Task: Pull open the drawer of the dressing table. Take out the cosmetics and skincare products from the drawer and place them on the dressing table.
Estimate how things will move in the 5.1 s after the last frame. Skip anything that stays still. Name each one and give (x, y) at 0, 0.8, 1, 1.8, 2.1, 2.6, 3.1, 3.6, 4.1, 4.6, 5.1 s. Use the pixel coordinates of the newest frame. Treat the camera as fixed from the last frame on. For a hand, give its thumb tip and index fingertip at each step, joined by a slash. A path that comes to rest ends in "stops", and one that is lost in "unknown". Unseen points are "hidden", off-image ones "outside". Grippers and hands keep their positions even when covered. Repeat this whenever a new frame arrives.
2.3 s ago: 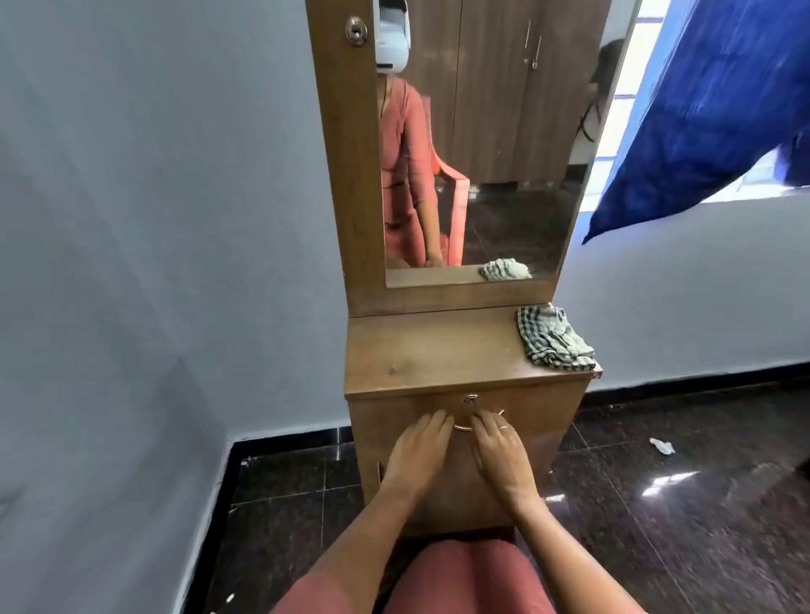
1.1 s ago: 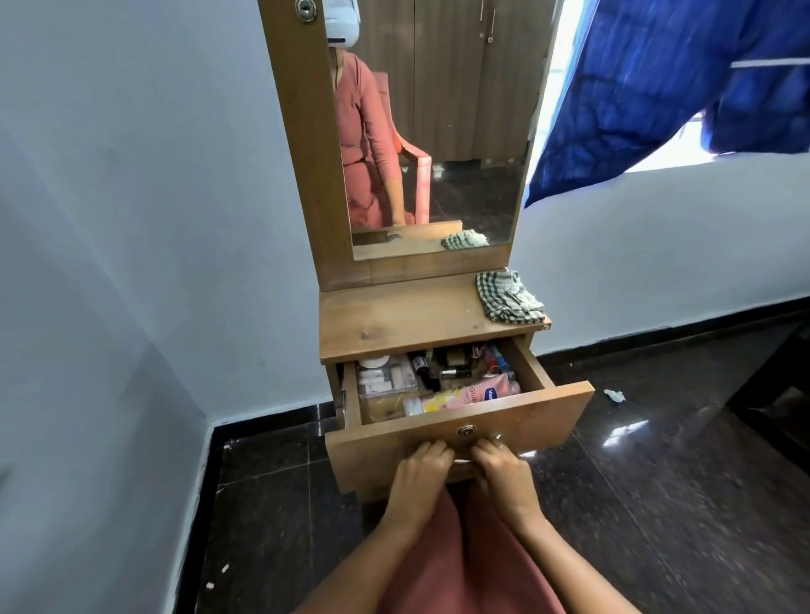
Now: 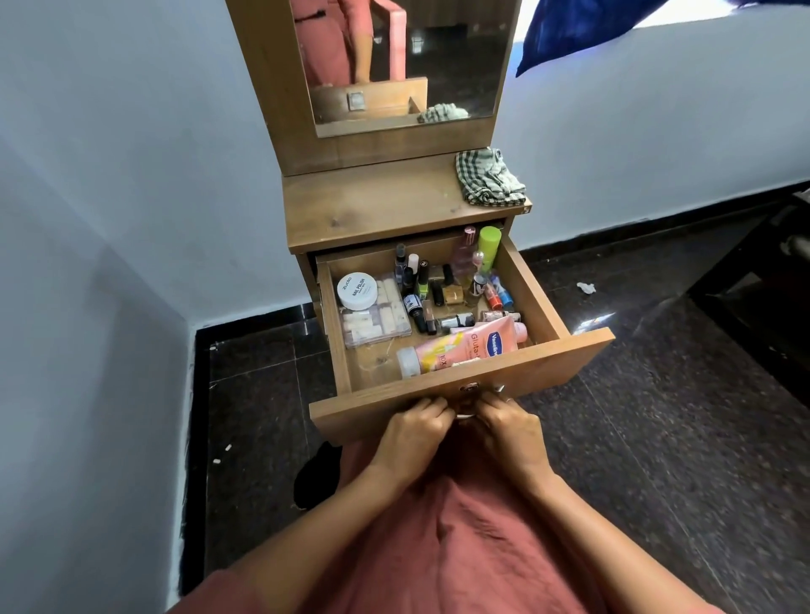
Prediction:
pink Vaseline lotion tube: (459, 348) (459, 348) (441, 329) (429, 256) (397, 174) (380, 144) (385, 152) (387, 154) (392, 160) stops
left hand: (442, 442)/(444, 441) (418, 340)/(421, 323) (413, 365)/(404, 330) (397, 294)/(390, 272) (363, 191)/(362, 196) (351, 152)/(349, 169) (355, 150)/(349, 157) (343, 155)/(335, 146) (412, 268)/(426, 257) (452, 337)/(456, 329) (456, 337)/(456, 330)
right hand: (472, 448)/(474, 427) (480, 327)/(473, 321) (492, 323)/(484, 308) (478, 268)/(479, 247) (441, 216)/(444, 183) (427, 179)/(424, 152) (429, 182)/(425, 158) (436, 175)/(433, 152) (451, 241)/(444, 234) (495, 323)/(491, 310) (496, 333)/(487, 319)

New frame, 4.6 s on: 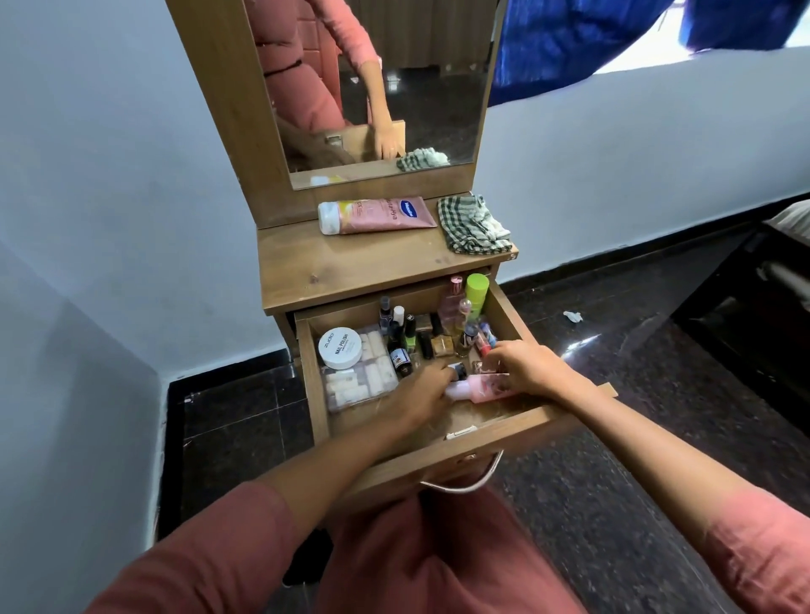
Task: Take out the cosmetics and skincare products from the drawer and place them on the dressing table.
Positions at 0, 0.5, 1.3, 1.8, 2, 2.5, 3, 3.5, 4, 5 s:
small pink bottle with pale cap: (481, 387) (479, 390) (422, 229) (402, 197) stops
clear nail polish with white-labelled cap: (454, 371) (454, 371) (454, 371) (454, 371) (454, 371) (454, 371) (454, 371) (454, 371) (454, 371) (464, 418)
pale pink nail polish with dark cap: (487, 369) (487, 369) (487, 369) (487, 369) (487, 369) (487, 369) (487, 369) (487, 369) (487, 369) (489, 389)
left hand: (445, 396)/(448, 385) (449, 396)/(448, 387) (389, 236)/(391, 218) (369, 191)/(372, 185) (366, 196)/(368, 185) (367, 197)/(369, 187) (371, 206)/(370, 187) (389, 249)/(388, 227) (421, 345)/(425, 333) (458, 420)/(454, 408)
right hand: (489, 378)/(484, 363) (492, 389)/(480, 373) (442, 244)/(431, 216) (422, 206)/(412, 191) (423, 206)/(414, 189) (425, 213)/(419, 189) (427, 218)/(421, 190) (423, 239)/(420, 220) (435, 316)/(427, 310) (487, 390)/(480, 379)

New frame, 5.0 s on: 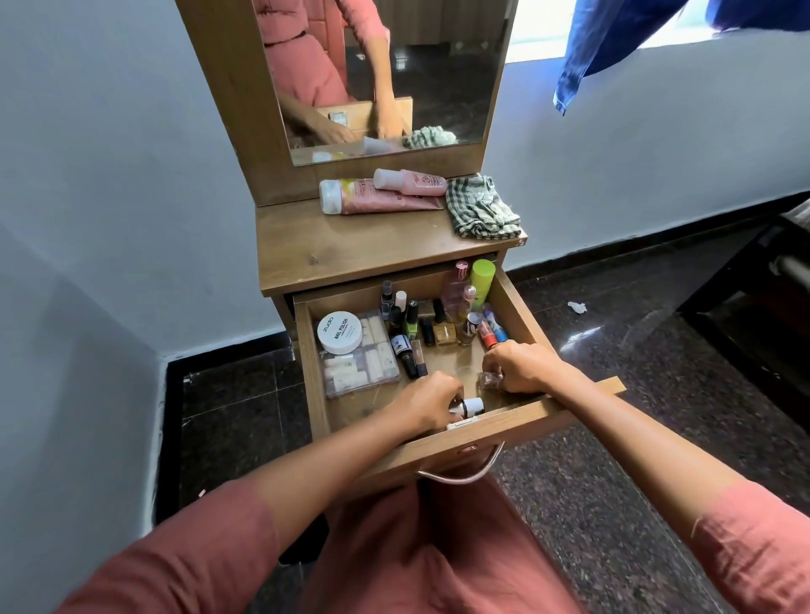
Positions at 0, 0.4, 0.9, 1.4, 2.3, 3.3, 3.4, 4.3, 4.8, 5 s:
clear nail polish with white-labelled cap: (466, 408) (449, 369) (407, 274) (353, 217) (336, 205) stops
pale pink nail polish with dark cap: (492, 379) (482, 343) (443, 278) (397, 212) (355, 203) stops
black nail polish with white label: (402, 351) (402, 351) (402, 351) (402, 351) (402, 351) hidden hidden (400, 339) (407, 324) (397, 298)
peach lip gloss with black cap: (419, 358) (419, 358) (419, 358) (419, 358) (419, 358) (419, 358) (419, 358) (427, 361) (422, 332) (419, 303)
left hand: (459, 409)/(455, 397) (447, 379)/(444, 370) (410, 296)/(410, 274) (363, 231)/(351, 211) (336, 224)/(328, 201) (412, 370)/(417, 359) (420, 367)/(415, 354) (401, 357)/(413, 348) (402, 318)/(397, 306) (399, 286)/(397, 275)
right hand: (490, 379)/(483, 368) (481, 353)/(478, 343) (442, 282)/(434, 266) (383, 223)/(390, 214) (362, 222)/(365, 201) (427, 344)/(427, 343) (422, 349)/(428, 350) (425, 360)/(432, 348) (423, 342)/(425, 342) (419, 315)/(422, 308)

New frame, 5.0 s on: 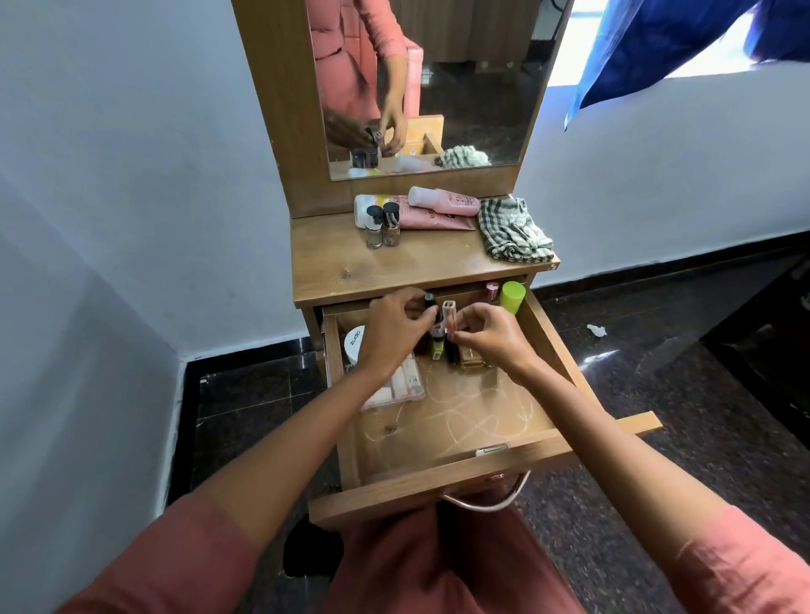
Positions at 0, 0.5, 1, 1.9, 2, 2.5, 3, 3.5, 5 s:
black nail polish with white label: (428, 317) (421, 226) (409, 225) stops
peach lip gloss with black cap: (451, 323) (437, 224) (424, 219) stops
dark red nail polish with black cap: (423, 344) (423, 344) (423, 344) (423, 344) (423, 344) (422, 338) (423, 334) (404, 267) (376, 237)
lime green nail polish with black cap: (437, 347) (437, 347) (437, 347) (437, 347) (437, 347) (438, 339) (438, 340) (429, 271) (393, 231)
left hand: (432, 306)/(430, 294) (424, 216)/(420, 206) (412, 207)/(410, 198) (431, 273)/(440, 264) (426, 301)/(437, 292) (420, 338)/(426, 322) (423, 332)/(426, 319) (403, 252)/(405, 235) (369, 232)/(375, 216)
right hand: (449, 335)/(452, 328) (440, 237)/(437, 232) (432, 232)/(423, 228) (453, 282)/(445, 270) (458, 296)/(445, 286) (443, 336)/(440, 319) (441, 334)/(434, 316) (431, 262)/(429, 241) (413, 241)/(413, 224)

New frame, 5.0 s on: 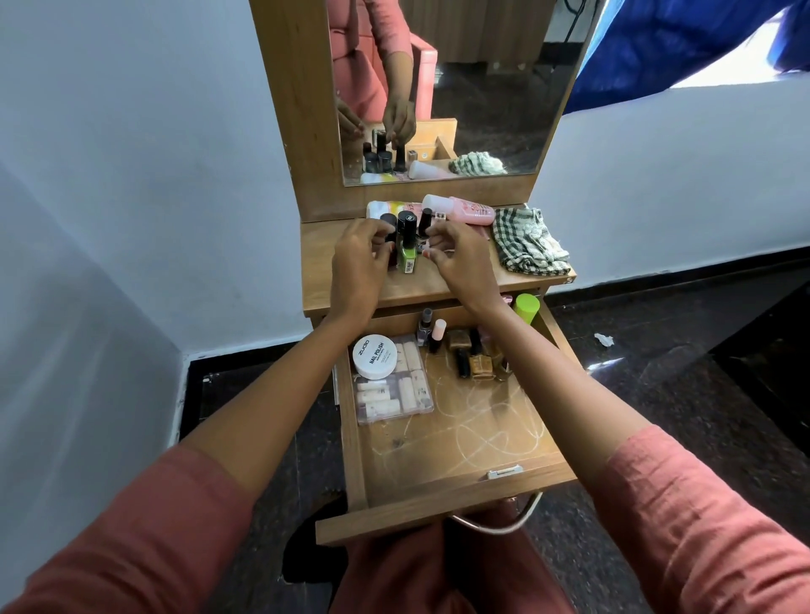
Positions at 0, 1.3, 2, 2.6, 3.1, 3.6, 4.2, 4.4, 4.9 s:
purple nail polish with grey cap: (424, 327) (430, 325) (398, 265) (394, 260) (390, 253) stops
dark nail polish with pale pink cap: (437, 335) (444, 337) (426, 271) (414, 265) (429, 259) (429, 245) (430, 243) stops
left hand: (384, 242)/(390, 226) (430, 327)/(435, 320) (395, 248)/(393, 234) (392, 239)/(386, 225) (389, 259)/(382, 232) (382, 271)/(380, 250) (380, 277)/(379, 254) (394, 288)/(393, 269) (440, 360)/(456, 347)
right hand: (427, 252)/(429, 234) (443, 334)/(443, 328) (428, 262)/(425, 240) (419, 257)/(413, 235) (441, 252)/(427, 228) (437, 238)/(431, 218) (444, 247)/(441, 216) (456, 261)/(455, 237) (497, 334)/(488, 329)

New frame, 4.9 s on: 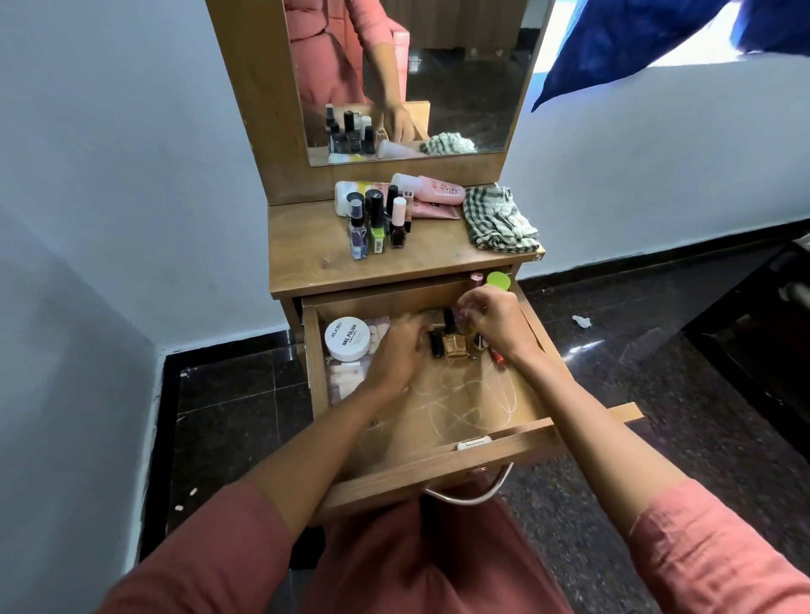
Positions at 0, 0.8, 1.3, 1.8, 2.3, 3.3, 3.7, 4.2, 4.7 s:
bronze nail polish with black cap: (435, 334) (432, 330) (425, 324) (417, 317) (375, 247) stops
gold nail polish with black cap: (453, 339) (445, 325) (440, 317) (444, 312) (406, 245) (393, 239) stops
left hand: (413, 340)/(429, 326) (428, 329)/(419, 320) (424, 331)/(415, 326) (422, 301)/(418, 290) (379, 233)/(372, 212) (370, 228)/(367, 206) (413, 280)/(418, 266) (479, 344)/(479, 323) (488, 336)/(481, 324)
right hand: (469, 312)/(459, 306) (456, 314)/(446, 314) (444, 319)/(449, 314) (449, 308)/(443, 288) (410, 241)/(411, 211) (409, 244)/(408, 217) (464, 259)/(458, 249) (514, 332)/(502, 321) (499, 331)/(500, 330)

